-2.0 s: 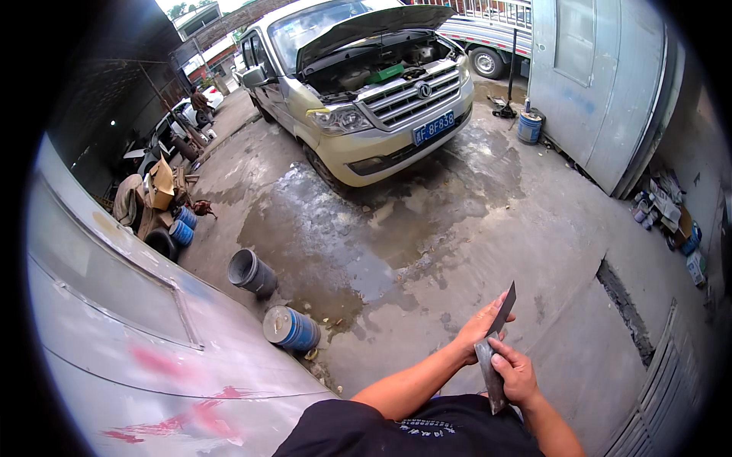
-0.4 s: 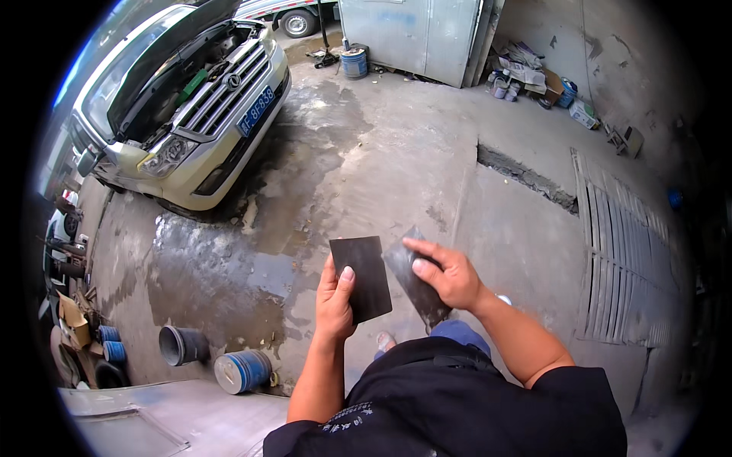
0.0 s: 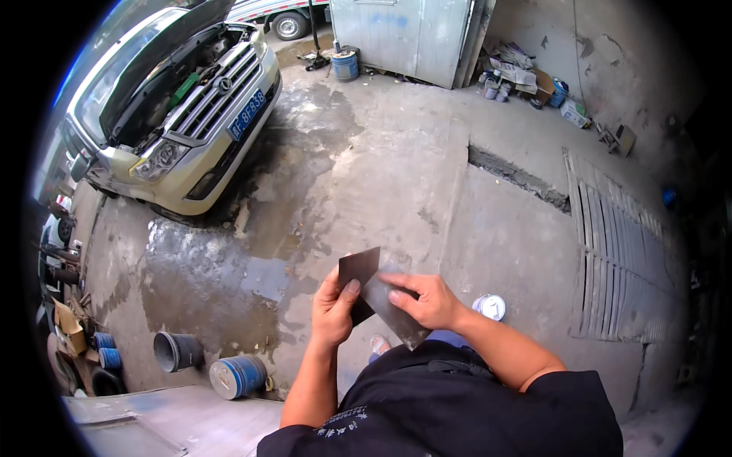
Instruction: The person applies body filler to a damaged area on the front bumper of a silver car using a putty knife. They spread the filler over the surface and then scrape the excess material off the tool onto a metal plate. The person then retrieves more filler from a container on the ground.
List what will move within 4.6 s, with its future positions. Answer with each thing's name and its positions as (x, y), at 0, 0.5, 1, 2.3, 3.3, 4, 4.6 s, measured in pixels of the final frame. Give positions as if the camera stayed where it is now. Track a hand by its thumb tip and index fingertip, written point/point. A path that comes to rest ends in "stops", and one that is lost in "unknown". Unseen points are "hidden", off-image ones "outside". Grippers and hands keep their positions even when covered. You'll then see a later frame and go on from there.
rectangular steel scraper plate: (359, 278) (360, 293) (374, 305) (361, 319) (353, 331) (348, 329) (342, 317)
worn steel scraper plate: (397, 306) (417, 260) (413, 240) (391, 313) (386, 302) (409, 274) (410, 290)
left hand: (356, 283)/(349, 254) (354, 287)/(351, 264) (371, 301)/(374, 284) (365, 286)/(367, 275) (359, 296)/(362, 294) (352, 294)/(353, 299) (327, 281)/(329, 280)
right hand: (396, 296)/(384, 276) (420, 250)/(426, 215) (415, 247)/(419, 243) (381, 315)/(386, 307) (386, 301)/(393, 299) (406, 264)/(418, 267) (405, 280)/(386, 274)

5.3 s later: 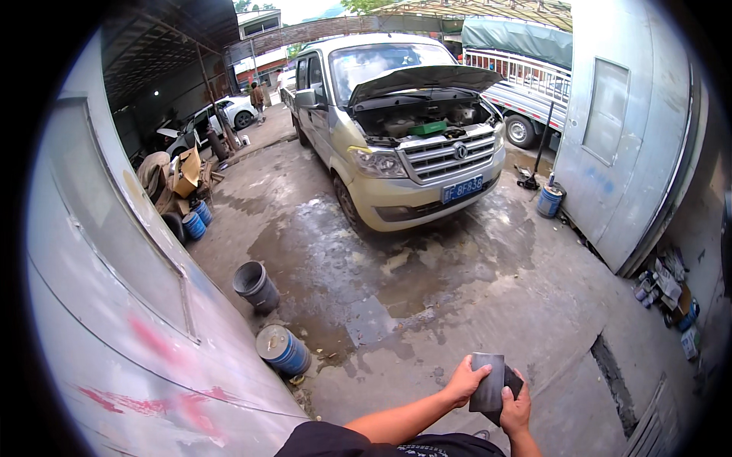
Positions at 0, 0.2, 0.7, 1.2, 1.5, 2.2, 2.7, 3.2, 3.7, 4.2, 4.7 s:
rectangular steel scraper plate: (487, 383) (492, 377) (491, 369) (512, 377) (491, 377) (492, 383) (478, 411) (469, 401) (463, 415) (475, 390) (493, 402)
worn steel scraper plate: (509, 392) (508, 396) (509, 392) (500, 413) (511, 423) (547, 391) (514, 418) (533, 399) (495, 383) (509, 395) (502, 411)
left hand: (489, 364)/(486, 361) (493, 361)/(488, 354) (493, 352)/(490, 346) (510, 372)/(510, 362) (500, 359)/(499, 352) (501, 360)/(498, 363) (510, 392)/(506, 393) (493, 371)/(485, 379) (489, 353)/(490, 346) (484, 363)/(486, 357) (501, 374)/(507, 363)
right hand: (505, 390)/(514, 371) (510, 388)/(516, 371) (512, 387)/(518, 370) (502, 404)/(503, 391) (514, 410)/(504, 404) (553, 377)/(554, 377) (509, 408)/(518, 404) (540, 391)/(550, 374) (471, 405)/(476, 412) (518, 391)/(517, 398) (503, 411)/(504, 416)

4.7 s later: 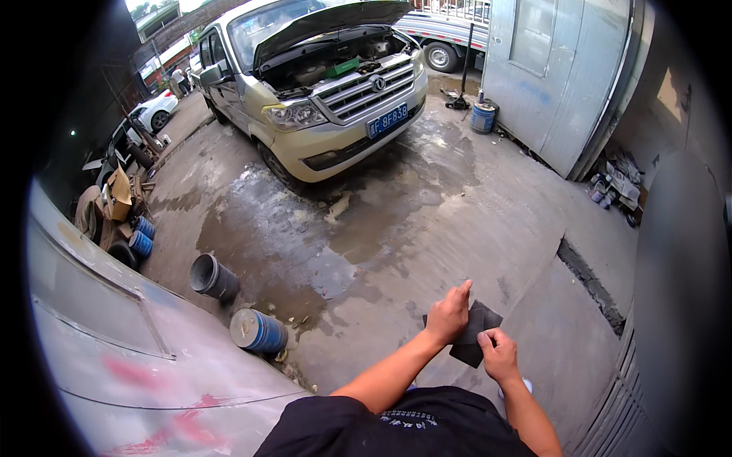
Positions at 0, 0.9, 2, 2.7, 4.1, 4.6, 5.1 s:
rectangular steel scraper plate: (467, 327) (514, 420) (526, 368) (516, 358) (524, 346) (525, 349) (526, 352)
worn steel scraper plate: (479, 335) (529, 434) (530, 379) (520, 366) (524, 355) (524, 358) (525, 364)
small white hardener tube: (518, 391) (518, 391) (518, 391) (524, 390) (536, 402) stops
round white can lid: (516, 391) (516, 391) (516, 391) (516, 391) (516, 391) (528, 404) (491, 429)
left hand: (466, 296)/(469, 282) (539, 413)/(534, 410) (534, 368)/(534, 371) (526, 358)/(525, 360) (532, 344)/(529, 345) (533, 348)/(530, 348) (536, 349)/(534, 351)
right hand: (481, 335)/(483, 339) (535, 426)/(535, 423) (533, 380)/(528, 387) (524, 394)/(521, 397) (511, 404)/(512, 405) (522, 415)/(521, 418) (492, 428)/(493, 431)

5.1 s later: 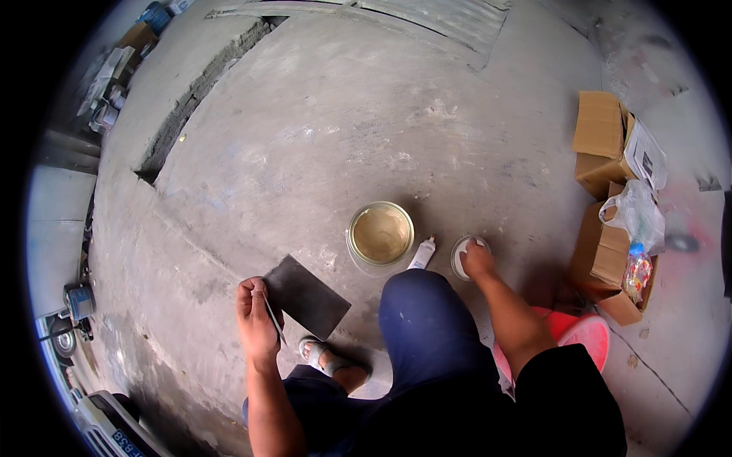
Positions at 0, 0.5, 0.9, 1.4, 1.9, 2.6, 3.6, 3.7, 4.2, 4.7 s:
rectangular steel scraper plate: (273, 316) (284, 335) (282, 338) (279, 350) (291, 345) (328, 303) (312, 302) (311, 302) (256, 285) (251, 307)
worn steel scraper plate: (307, 297) (323, 299) (376, 229) (372, 241) (379, 237) (395, 225) (334, 259) (332, 256) (401, 217) hidden
round white can lid: (469, 258) (462, 281) stops
left hand: (259, 284)/(264, 284) (274, 286)/(281, 296) (270, 288)/(279, 298) (266, 305)/(274, 312) (266, 294)/(293, 311) (313, 285)/(319, 281) (301, 306)/(302, 281) (299, 306)/(300, 281) (252, 296)/(241, 271) (245, 317)/(234, 295)
right hand: (467, 253)/(470, 247) (352, 311)/(328, 296) (394, 240)/(381, 234) (384, 244)/(376, 247) (383, 242)/(386, 241) (432, 233)/(417, 225) (378, 269)/(355, 273) (379, 265)/(355, 269) (430, 230)/(417, 217) (376, 241)/(376, 240)

